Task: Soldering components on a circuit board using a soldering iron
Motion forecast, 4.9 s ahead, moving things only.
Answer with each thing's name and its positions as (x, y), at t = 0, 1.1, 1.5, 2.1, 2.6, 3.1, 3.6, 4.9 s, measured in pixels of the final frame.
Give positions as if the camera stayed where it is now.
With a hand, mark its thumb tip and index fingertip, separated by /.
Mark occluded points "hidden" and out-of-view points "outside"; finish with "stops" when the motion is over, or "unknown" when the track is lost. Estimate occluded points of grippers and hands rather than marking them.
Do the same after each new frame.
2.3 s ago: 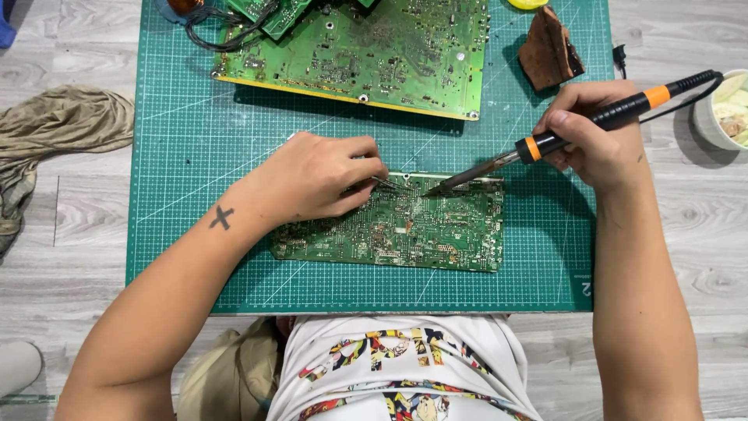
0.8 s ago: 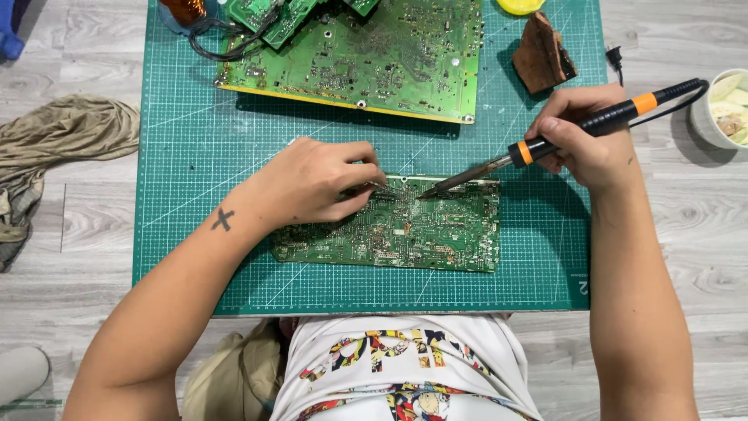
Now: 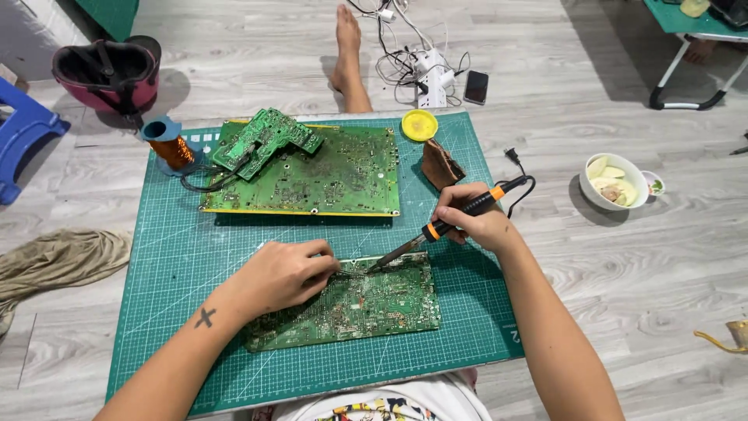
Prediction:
metal tweezers: (339, 272) (346, 253) (344, 257) (342, 259) (349, 274) (350, 275) (347, 267) (346, 263)
left hand: (325, 273)/(330, 273) (336, 259)/(337, 256) (333, 262)/(332, 254) (332, 265)/(332, 255) (339, 272)/(342, 267) (337, 272)/(341, 268) (333, 266)/(337, 259) (334, 261)/(335, 256)
right hand: (438, 210)/(443, 223) (445, 199)/(449, 212) (446, 203)/(450, 216) (449, 204)/(453, 216) (448, 209)/(453, 221) (454, 211)/(450, 215) stops

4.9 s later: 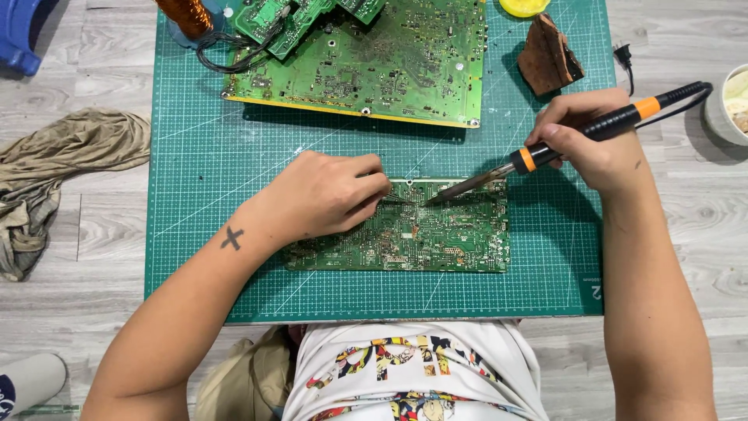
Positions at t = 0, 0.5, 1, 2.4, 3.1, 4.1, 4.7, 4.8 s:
black and orange soldering iron: (553, 150) (550, 153) (549, 153) (539, 165) (555, 155) (566, 142) stops
metal tweezers: (389, 198) (389, 199) (386, 198) (393, 219) (391, 211) (381, 181) (353, 184) (354, 182)
left hand: (374, 193)/(376, 187) (370, 195)/(369, 187) (367, 195)/(366, 190) (377, 214)/(367, 207) (374, 204)/(371, 200) (366, 175)/(360, 171) (338, 180)/(332, 174) (336, 178)/(333, 171)
right hand: (547, 135)/(536, 137) (541, 139)/(532, 140) (539, 140)/(529, 142) (527, 155)/(518, 159) (546, 141)/(536, 142) (566, 123)/(560, 131) (559, 127)/(557, 134) (559, 128)/(555, 135)

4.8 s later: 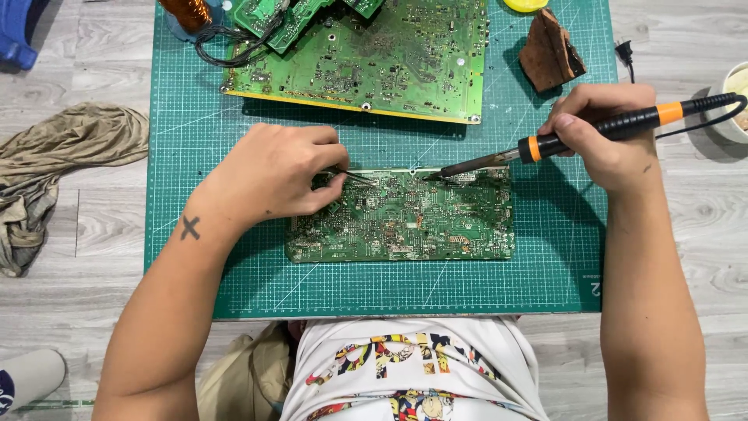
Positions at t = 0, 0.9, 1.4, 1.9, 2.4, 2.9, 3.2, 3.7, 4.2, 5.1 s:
metal tweezers: (353, 177) (354, 175) (362, 179) (375, 185) (384, 190) stops
left hand: (335, 172)/(332, 165) (339, 174)/(338, 167) (347, 175)/(341, 172) (364, 184)/(358, 177) (372, 185)/(366, 178) stops
right hand: (560, 122)/(556, 130) (554, 130)/(556, 138) (557, 130)/(558, 139) (559, 127)/(556, 135) (556, 131)/(553, 133) (550, 136)/(543, 139) stops

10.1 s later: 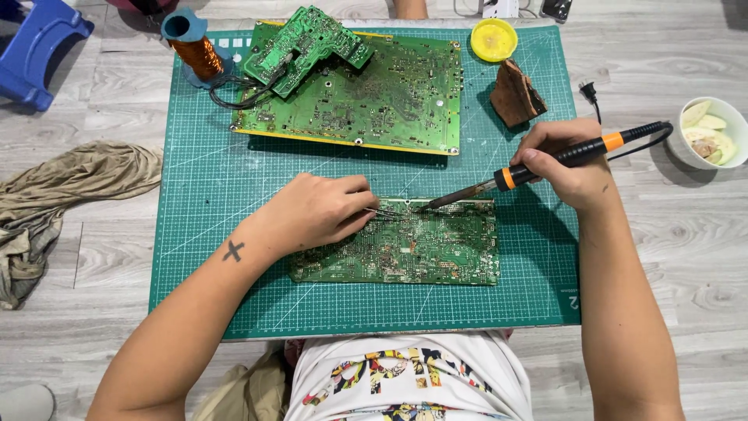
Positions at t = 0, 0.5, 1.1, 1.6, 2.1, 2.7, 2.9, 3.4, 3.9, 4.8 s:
black and orange soldering iron: (534, 170) (536, 169) (529, 174) (534, 174) (541, 172) (538, 171) (544, 171) (553, 170) stops
metal tweezers: (376, 210) (378, 210) (384, 209) (385, 209) (380, 202) (385, 207) (388, 210) (387, 213) (396, 214) (388, 210)
left hand: (369, 210)/(366, 204) (368, 209)/(368, 202) (372, 208)/(371, 202) (372, 206)/(372, 199) (370, 201)/(369, 195) (374, 204)/(371, 198) (376, 206)/(371, 202) (376, 206)/(371, 204) (384, 208)/(379, 204) (377, 206)/(372, 200)
right hand: (527, 159)/(522, 163) (528, 159)/(520, 161) (520, 164)/(515, 166) (524, 165)/(516, 165) (532, 163)/(524, 162) (528, 161)/(523, 161) (536, 161)/(528, 159) (548, 158)/(540, 158) (541, 157)/(537, 154) (545, 158)/(542, 159)

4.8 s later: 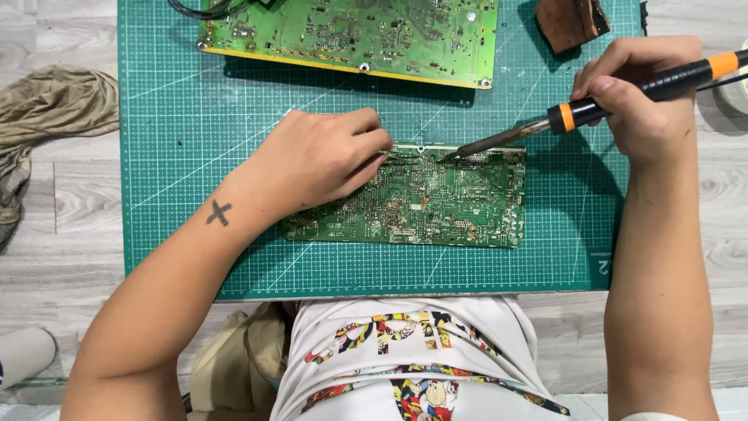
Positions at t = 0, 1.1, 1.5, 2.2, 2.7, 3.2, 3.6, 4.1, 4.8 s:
black and orange soldering iron: (602, 105) (607, 101) (608, 98) (611, 90) (601, 85) (597, 85) (627, 137) (549, 220) (509, 233)
metal tweezers: (393, 156) (407, 154) (400, 146) (400, 140) (395, 140) (396, 138) (385, 107) (391, 107) (372, 106)
left hand: (379, 150)/(373, 142) (390, 151)/(384, 142) (384, 142)/(383, 134) (385, 142)/(387, 132) (376, 144)/(382, 135) (373, 142)/(376, 133) (357, 122)/(359, 110) (358, 119)/(360, 110) (352, 117)/(353, 104)
right hand: (596, 87)/(592, 89) (603, 85)/(597, 83) (607, 82)/(599, 83) (610, 69)/(601, 71) (603, 64)/(596, 71) (591, 66)/(584, 77) (641, 136)/(611, 107) (544, 214)/(554, 195) (502, 233)/(509, 216)

